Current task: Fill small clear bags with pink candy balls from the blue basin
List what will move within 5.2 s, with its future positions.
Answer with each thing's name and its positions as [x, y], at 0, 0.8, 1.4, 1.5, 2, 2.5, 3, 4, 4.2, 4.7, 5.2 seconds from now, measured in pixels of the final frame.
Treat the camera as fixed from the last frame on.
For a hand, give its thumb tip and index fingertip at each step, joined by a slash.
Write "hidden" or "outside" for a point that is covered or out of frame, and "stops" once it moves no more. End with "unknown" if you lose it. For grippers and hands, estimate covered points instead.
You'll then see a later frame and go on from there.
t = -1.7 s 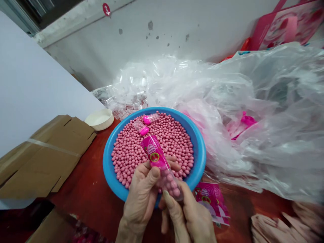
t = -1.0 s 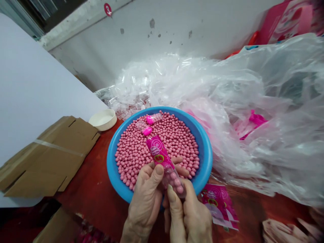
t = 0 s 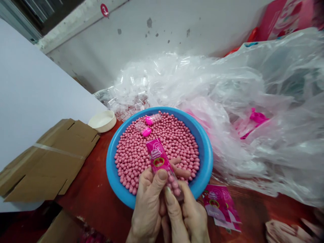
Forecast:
clear candy container with pink cap: [170, 180] [179, 179] [179, 192] [178, 193] [183, 206] [185, 205] [183, 216] [178, 201] [176, 194] [179, 202] [185, 206]
pink printed wrapper sleeve: [158, 157] [164, 157] [158, 175] [158, 178] [156, 191] [158, 179] [161, 187] [161, 176] [165, 167] [166, 170] [170, 175]
left hand: [166, 167]/[172, 155] [163, 164]/[171, 156] [139, 160]/[147, 159] [137, 164]/[145, 166] [143, 183]/[151, 192] [170, 195]/[162, 183] [173, 207]/[174, 190] [169, 189]/[177, 189] [166, 178]/[180, 181] [169, 181]/[183, 180] [174, 192]/[188, 186]
right hand: [169, 187]/[163, 178] [182, 184]/[174, 193] [190, 198]/[174, 178] [188, 198]/[173, 179] [193, 208]/[175, 189] [189, 223]/[183, 188] [195, 221]/[181, 221] [181, 214]/[168, 203] [177, 208]/[164, 194] [187, 212]/[169, 201] [191, 219]/[174, 202]

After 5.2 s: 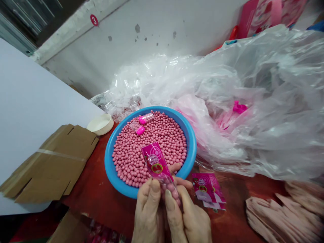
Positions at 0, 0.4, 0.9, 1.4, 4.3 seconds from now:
clear candy container with pink cap: [168, 186] [168, 185] [177, 185] [175, 179] [213, 192]
pink printed wrapper sleeve: [156, 163] [157, 161] [168, 161] [172, 163] [233, 174]
left hand: [158, 176]/[172, 172] [161, 180]/[176, 181] [167, 182]/[174, 179] [171, 185]/[168, 172] unknown
right hand: [169, 194]/[161, 186] [173, 195]/[163, 186] [187, 198]/[187, 165] [188, 190]/[186, 172] [220, 185]/[202, 179]

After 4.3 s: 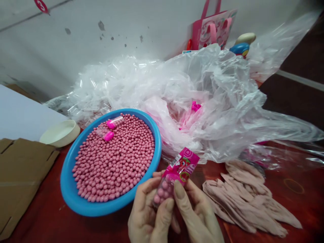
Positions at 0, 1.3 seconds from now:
clear candy container with pink cap: [167, 188] [169, 199]
pink printed wrapper sleeve: [182, 167] [171, 169]
right hand: [170, 181]/[161, 177] [169, 183]/[161, 197]

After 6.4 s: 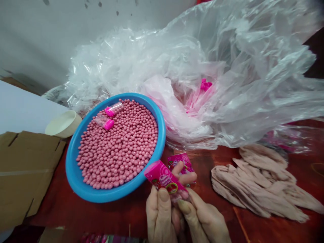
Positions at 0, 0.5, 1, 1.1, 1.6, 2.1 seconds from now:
clear candy container with pink cap: [175, 191] [173, 195] [172, 199] [174, 203] [180, 208] [185, 210]
pink printed wrapper sleeve: [165, 179] [167, 186] [169, 194] [173, 200] [177, 203] [182, 203]

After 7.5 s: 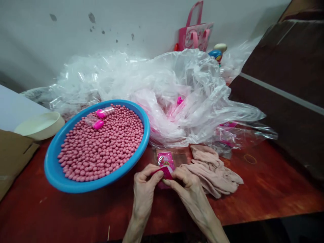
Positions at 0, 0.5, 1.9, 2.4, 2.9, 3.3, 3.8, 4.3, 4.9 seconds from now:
pink printed wrapper sleeve: [165, 174] [165, 185] [152, 184] [131, 176] [107, 167] [84, 158] [118, 153] [139, 150] [145, 153]
clear candy container with pink cap: [105, 113] [105, 113] [105, 113] [105, 113] [112, 118] [118, 157] [138, 161] [156, 170] [165, 180]
left hand: [164, 170]/[166, 172] [165, 175]/[161, 178] [151, 179]/[150, 177] unknown
right hand: [166, 177]/[167, 183] [171, 182]/[168, 186] [172, 176]/[167, 178] [105, 110]/[101, 112] [114, 120]/[115, 120] [110, 167]/[115, 165] [133, 170]/[132, 165] [153, 174]/[149, 167] [166, 185]/[162, 182]

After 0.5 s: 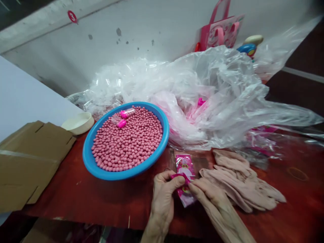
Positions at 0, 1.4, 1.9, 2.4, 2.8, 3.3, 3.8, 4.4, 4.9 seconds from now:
pink printed wrapper sleeve: [183, 186] [169, 184] [150, 172] [129, 161] [112, 151] [140, 149] [159, 148] [165, 151] [205, 166]
clear candy container with pink cap: [128, 113] [128, 113] [128, 113] [132, 117] [141, 152] [158, 158] [176, 168] [184, 180] hidden
left hand: [184, 176]/[180, 178] [170, 178]/[168, 176] unknown
right hand: [191, 184]/[186, 187] [192, 178]/[186, 180] [128, 110]/[124, 112] [134, 119]/[135, 120] [134, 159]/[138, 159] [154, 166]/[153, 161] [174, 171]/[169, 164] [186, 186]/[181, 182] [191, 193]/[180, 182]

